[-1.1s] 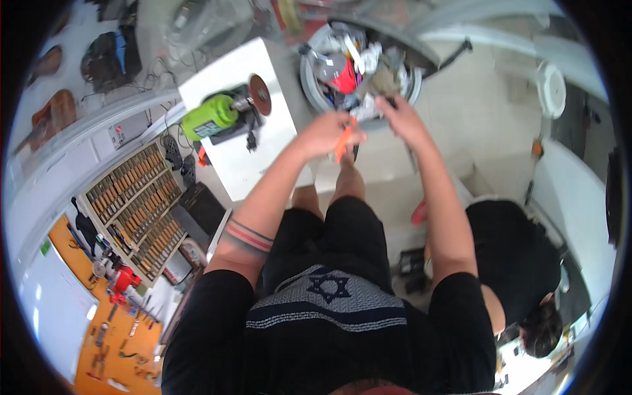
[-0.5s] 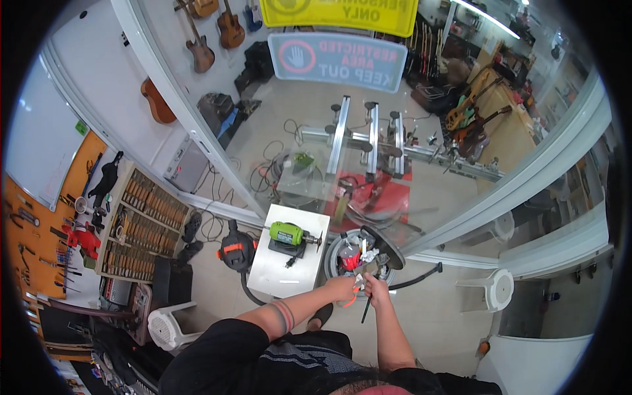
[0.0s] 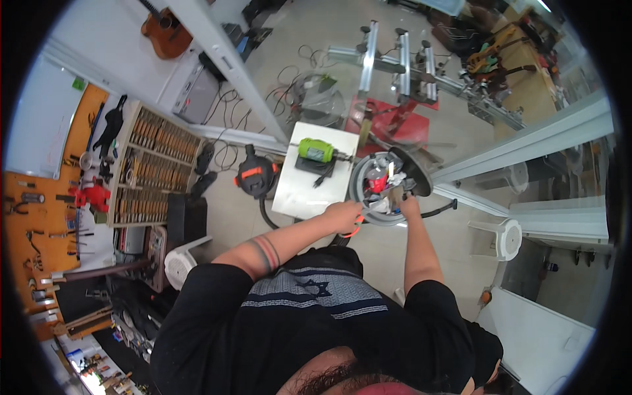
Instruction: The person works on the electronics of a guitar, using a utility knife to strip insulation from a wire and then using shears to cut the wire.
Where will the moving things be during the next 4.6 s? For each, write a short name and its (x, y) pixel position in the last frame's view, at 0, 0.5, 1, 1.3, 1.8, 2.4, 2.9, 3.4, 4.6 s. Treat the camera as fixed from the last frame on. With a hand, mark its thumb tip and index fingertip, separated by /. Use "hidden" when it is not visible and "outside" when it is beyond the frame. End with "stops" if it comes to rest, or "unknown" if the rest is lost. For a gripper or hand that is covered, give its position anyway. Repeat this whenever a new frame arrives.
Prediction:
orange-handled scissors: (357, 220) (306, 231) (291, 235) (274, 237) (275, 242) (266, 237) (275, 232) (260, 232) (164, 179)
black and red hand tool: (405, 197) (390, 241) (310, 225) (286, 224) (284, 227) (275, 224) (289, 213) (301, 207) (202, 159)
left hand: (353, 227)/(356, 213) (307, 242)/(311, 231) (295, 248)/(292, 241) (281, 247)/(275, 243) (282, 250)/(276, 246) (274, 244)/(268, 241) (284, 239)/(279, 233) (291, 230)/(290, 222) (195, 187)/(197, 178)
right hand: (397, 201)/(402, 197) (397, 217)/(398, 215) (335, 208)/(337, 208) (357, 191)/(370, 188) (339, 199)/(364, 191) (414, 196)/(409, 197) (396, 208)/(397, 203) (317, 188)/(307, 193) (205, 144)/(204, 147)

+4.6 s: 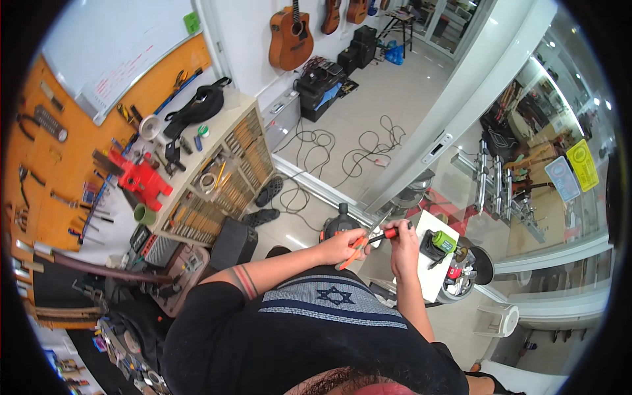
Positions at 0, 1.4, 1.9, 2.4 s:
orange-handled scissors: (357, 246) (233, 126) (232, 123) (244, 95)
black and red hand tool: (388, 233) (358, 199) (346, 146) (326, 93)
left hand: (364, 258)/(367, 249) (229, 134)/(231, 124) (226, 130)/(225, 120) (321, 93)/(325, 99)
right hand: (404, 222)/(393, 222) (367, 176)/(361, 181) (351, 134)/(343, 138) (333, 83)/(326, 85)

